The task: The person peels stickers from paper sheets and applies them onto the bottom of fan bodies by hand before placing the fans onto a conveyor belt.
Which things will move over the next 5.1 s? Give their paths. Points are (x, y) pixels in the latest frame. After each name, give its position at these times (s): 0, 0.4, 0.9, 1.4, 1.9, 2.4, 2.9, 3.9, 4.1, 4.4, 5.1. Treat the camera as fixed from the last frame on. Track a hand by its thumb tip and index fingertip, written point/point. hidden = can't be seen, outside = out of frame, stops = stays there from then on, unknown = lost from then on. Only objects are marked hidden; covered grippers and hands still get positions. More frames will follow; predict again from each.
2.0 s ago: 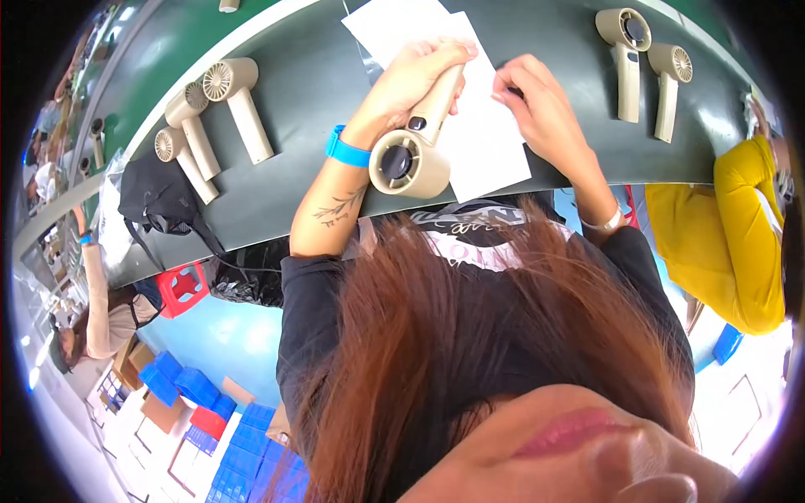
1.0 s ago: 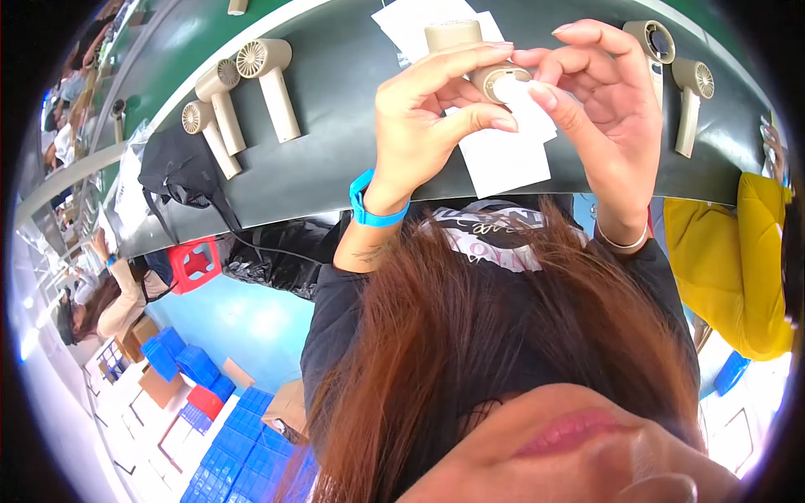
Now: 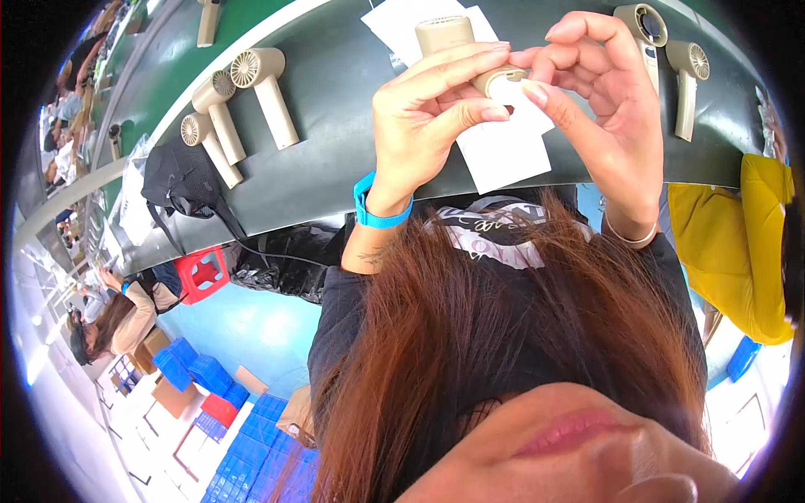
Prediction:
beige handheld fan: (470, 57) (465, 59) (470, 58) (472, 60) outside outside hidden hidden hidden hidden hidden
beige handheld fan: hidden hidden hidden hidden outside hidden hidden (386, 37) (404, 39) (399, 35) (386, 72)
white oval sticker: (506, 89) (501, 93) (507, 95) (514, 99) (437, 3) hidden hidden hidden hidden hidden hidden
left hand: (497, 107)/(500, 55) (495, 109)/(498, 58) (503, 112)/(504, 60) (508, 112)/(507, 63) (463, 13)/outside outside outside (450, 54)/(383, 8) (428, 58)/(382, 27) (434, 60)/(381, 29) (476, 79)/(428, 35)
right hand: (527, 86)/(552, 31) (505, 74)/(529, 26) (526, 90)/(554, 39) (543, 92)/(573, 33) (605, 212)/(569, 220) outside (504, 81)/(496, 67) (495, 83)/(493, 77) (495, 83)/(492, 80) (498, 82)/(496, 75) (562, 79)/(561, 68)

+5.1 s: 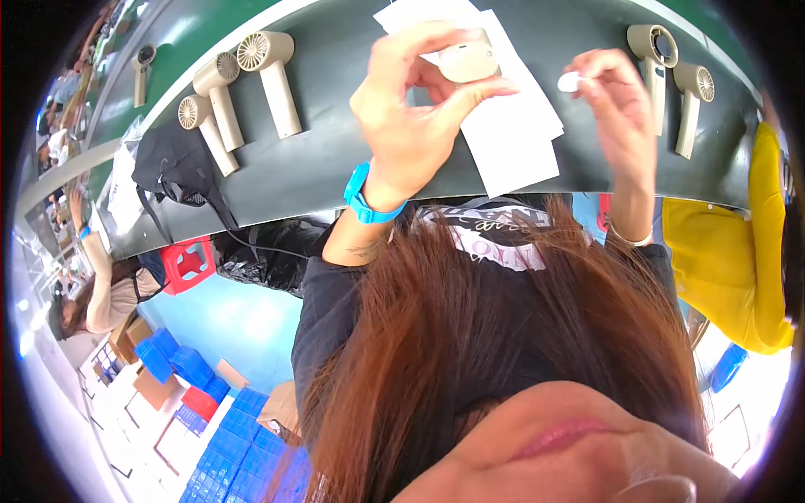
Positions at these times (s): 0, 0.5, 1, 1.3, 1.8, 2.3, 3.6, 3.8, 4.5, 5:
beige handheld fan: (465, 58) (546, 100) (551, 104) (554, 100) (556, 98) (545, 93) hidden hidden hidden hidden
white oval sticker: (570, 82) (554, 124) (556, 129) (557, 130) (550, 129) (544, 124) hidden hidden hidden hidden
white sticker paper sheets: (493, 106) (493, 106) (493, 106) (493, 106) (493, 106) (493, 106) (493, 106) (504, 71) stops
left hand: (502, 81)/(462, 31) (533, 139)/(540, 84) (538, 143)/(548, 95) (536, 141)/(545, 89) (537, 142)/(548, 93) (535, 138)/(536, 92) outside outside outside (456, 16)/outside
right hand: (580, 90)/(581, 79) (577, 126)/(601, 78) (577, 130)/(601, 93) (572, 129)/(605, 89) (574, 130)/(604, 87) (582, 111)/(622, 68) (488, 44)/(477, 21) (493, 90)/(482, 44) (492, 64)/(490, 55) (517, 69)/(515, 62)

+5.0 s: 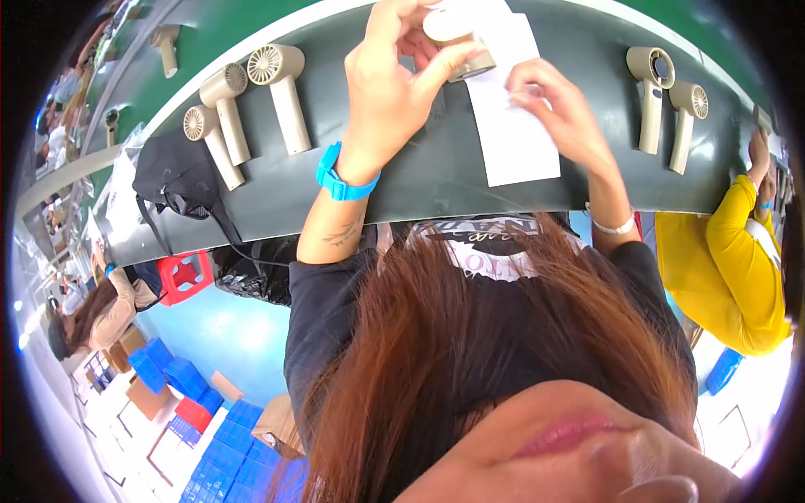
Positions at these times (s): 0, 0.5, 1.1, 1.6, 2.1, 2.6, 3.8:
beige handheld fan: (458, 41) (526, 87) (540, 95) (536, 97) (523, 74) hidden hidden
beige handheld fan: hidden hidden hidden hidden hidden outside (499, 62)
white oval sticker: hidden (550, 119) (558, 131) (547, 130) (524, 120) hidden hidden
left hand: (471, 44)/(439, 1) (526, 133)/(529, 80) (533, 137)/(543, 92) (532, 142)/(540, 97) (521, 130)/(522, 93) outside (507, 39)/outside
right hand: (521, 93)/(520, 87) (574, 119)/(598, 73) (577, 131)/(605, 90) (575, 132)/(601, 87) (592, 94)/(611, 52) outside (505, 109)/(505, 100)

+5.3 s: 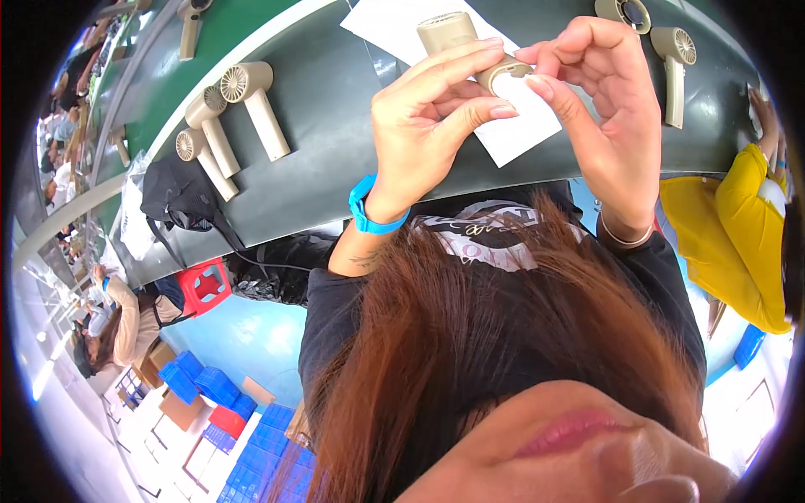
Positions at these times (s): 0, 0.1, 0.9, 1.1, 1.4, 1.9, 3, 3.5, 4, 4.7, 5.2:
beige handheld fan: (473, 53) (474, 52) (471, 53) (470, 53) (471, 52) (482, 52) hidden hidden (172, 25) stops
beige handheld fan: hidden hidden hidden hidden hidden hidden hidden hidden outside (485, 23) (454, 33)
white oval sticker: hidden hidden hidden hidden hidden hidden hidden hidden outside outside (538, 75)
right hand: (536, 81)/(556, 42) (535, 81)/(556, 41) (528, 77)/(556, 39) (528, 79)/(551, 39) (532, 80)/(562, 38) (543, 87)/(562, 35) (504, 72)/(501, 60) (500, 67)/(500, 63) outside (502, 59)/outside (550, 71)/(563, 39)

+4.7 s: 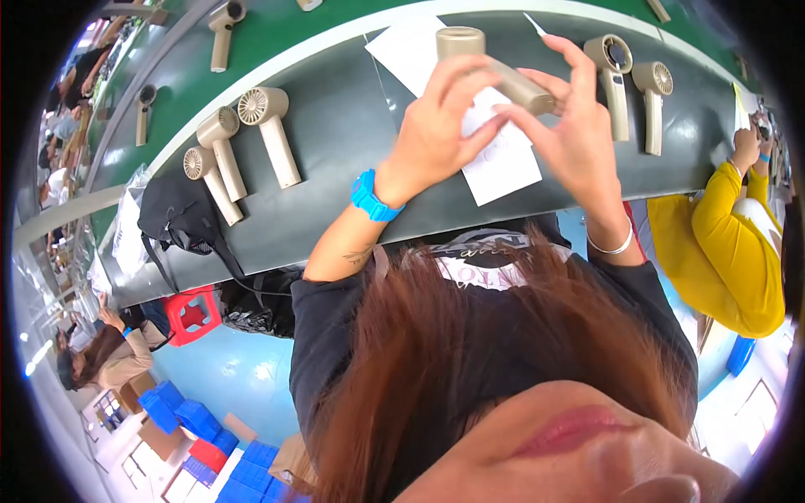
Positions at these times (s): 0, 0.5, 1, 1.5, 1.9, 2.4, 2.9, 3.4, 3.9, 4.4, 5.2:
beige handheld fan: (493, 70) (470, 80) (475, 82) (477, 80) (477, 79) (479, 80) (482, 87) (405, 9) hidden hidden outside
white oval sticker: (535, 24) (538, 117) (504, 117) (503, 116) (503, 116) (505, 118) (518, 126) (416, 13) hidden hidden outside
left hand: (490, 111)/(483, 73) (497, 124)/(489, 80) (502, 134)/(500, 85) (501, 132)/(499, 84) (501, 132)/(500, 86) (509, 131)/(507, 90) (515, 136)/(516, 99) (429, 9)/outside outside (476, 103)/(482, 71) (476, 107)/(482, 75)
right hand: (507, 103)/(544, 39) (550, 115)/(562, 87) (532, 112)/(551, 77) (531, 112)/(549, 78) (529, 110)/(546, 78) (535, 114)/(550, 77) (539, 119)/(566, 76) (485, 94)/(494, 71) (495, 110)/(490, 82) (504, 108)/(503, 97) (510, 104)/(510, 99)

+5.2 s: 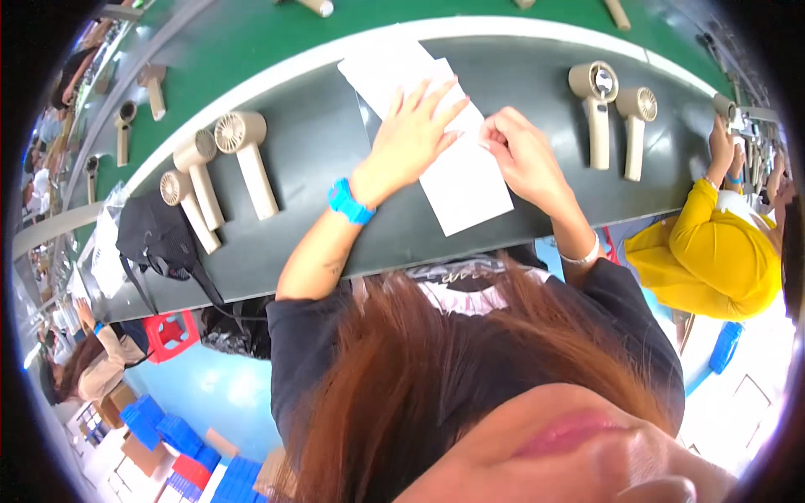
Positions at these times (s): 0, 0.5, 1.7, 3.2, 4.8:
beige handheld fan: (525, 3) outside (443, 150) (459, 155) (430, 44)
white oval sticker: hidden hidden (486, 174) (487, 186) (438, 47)
left hand: (458, 133)/(466, 100) (463, 129)/(464, 88) (444, 174)/(450, 137) (472, 197)/(475, 155) (448, 61)/(434, 36)
right hand: (493, 132)/(493, 127) outside (510, 174)/(533, 123) (513, 185)/(541, 137) (654, 136)/(659, 120)

